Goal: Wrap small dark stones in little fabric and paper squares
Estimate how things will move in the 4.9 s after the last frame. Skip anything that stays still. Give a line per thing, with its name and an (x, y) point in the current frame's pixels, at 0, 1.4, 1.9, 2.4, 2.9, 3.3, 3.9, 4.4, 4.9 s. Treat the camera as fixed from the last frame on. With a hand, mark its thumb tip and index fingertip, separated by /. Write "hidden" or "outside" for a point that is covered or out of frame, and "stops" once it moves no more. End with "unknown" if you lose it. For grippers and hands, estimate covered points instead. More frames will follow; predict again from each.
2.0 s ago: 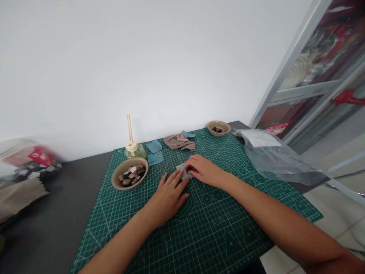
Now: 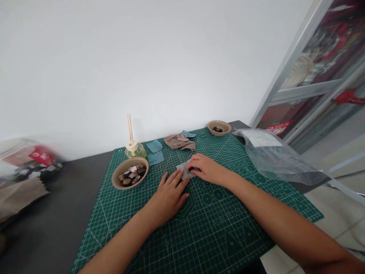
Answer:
right hand: (192, 171)/(187, 171) (191, 171)/(185, 170) (194, 169)/(188, 170) (191, 171)/(185, 171) (193, 169)/(188, 168) (191, 170)/(187, 170) (196, 164)/(190, 168) (192, 169)/(187, 168) (192, 169)/(186, 169)

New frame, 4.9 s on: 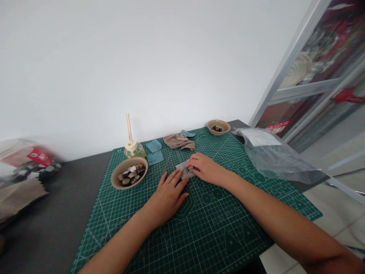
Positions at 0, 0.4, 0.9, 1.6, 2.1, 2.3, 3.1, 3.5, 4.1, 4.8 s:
small dark stone: (190, 167) (192, 166) (190, 162) (193, 159) (195, 159) (196, 158) hidden hidden hidden (208, 147)
smudged grey paper square: (185, 170) (185, 170) (186, 169) (185, 167) (185, 167) (185, 167) (184, 171) (185, 170) (185, 170) (198, 154)
blue-backed grey paper square: (155, 158) (155, 158) (155, 158) (155, 158) (155, 158) (155, 158) (155, 158) (154, 157) (157, 154) (166, 157)
tan bowl full of mixed stones: (129, 173) (129, 173) (129, 173) (125, 174) (121, 175) stops
left hand: (186, 194)/(189, 179) (186, 193)/(190, 179) (188, 194)/(190, 178) (167, 172)/(164, 162) (165, 173)/(161, 162) (166, 173)/(161, 162) (167, 172)/(163, 160) (167, 172)/(162, 158) (169, 172)/(166, 157) (175, 179)/(174, 160)
right hand: (191, 169)/(186, 169) (191, 168)/(186, 168) (192, 163)/(185, 161) (195, 159)/(187, 160) (192, 162)/(190, 161) (192, 161)/(191, 161) (189, 163)/(182, 163) (191, 163)/(186, 160) (192, 163)/(190, 160) (208, 149)/(205, 145)

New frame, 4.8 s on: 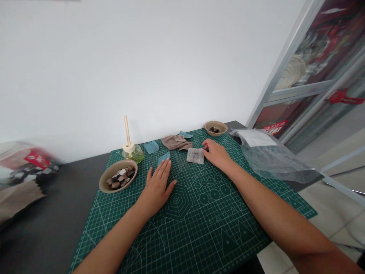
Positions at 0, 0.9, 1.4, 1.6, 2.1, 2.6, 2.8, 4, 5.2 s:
small dark stone: (206, 148) (191, 159) (189, 165) (188, 165) (186, 169) stops
blue-backed grey paper square: (164, 158) (179, 173) stops
left hand: (172, 180)/(172, 161) (171, 181)/(177, 171) (183, 190)/(182, 174) (183, 194)/(186, 177) (182, 196)/(187, 180) (182, 196)/(187, 178) (183, 196)/(187, 176) (173, 192)/(184, 181) (171, 193)/(183, 181)
right hand: (205, 150)/(203, 146) (189, 160)/(186, 159) (187, 169)/(182, 166) (186, 170)/(182, 168) (184, 171)/(181, 172) (182, 173)/(177, 172) (183, 172)/(178, 173) stops

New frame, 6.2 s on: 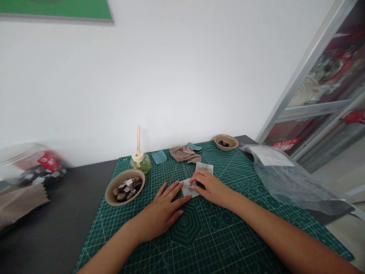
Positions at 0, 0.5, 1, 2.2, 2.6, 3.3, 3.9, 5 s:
right hand: (193, 186)/(189, 183) (193, 189)/(190, 189) (194, 188)/(191, 187) (195, 189)/(190, 189) (194, 188)/(188, 189) (195, 188)/(190, 187) (196, 189)/(193, 189) (196, 190)/(193, 190)

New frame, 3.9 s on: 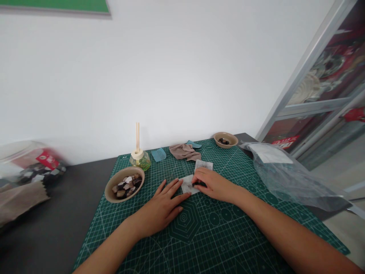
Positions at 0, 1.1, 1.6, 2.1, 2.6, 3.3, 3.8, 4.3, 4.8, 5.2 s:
right hand: (195, 187)/(192, 186) (195, 187)/(192, 187) (194, 187)/(190, 186) (195, 188)/(191, 188) (195, 187)/(192, 186) (195, 187)/(192, 187) (196, 187)/(192, 189) (194, 188)/(192, 188) (195, 186)/(192, 186) (194, 181)/(190, 179)

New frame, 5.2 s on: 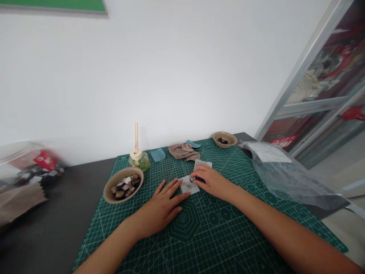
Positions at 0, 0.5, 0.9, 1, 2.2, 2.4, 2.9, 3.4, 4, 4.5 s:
right hand: (193, 181)/(189, 179) (191, 185)/(187, 183) (191, 184)/(187, 184) (190, 185)/(186, 183) (190, 182)/(190, 180) (190, 186)/(187, 184) stops

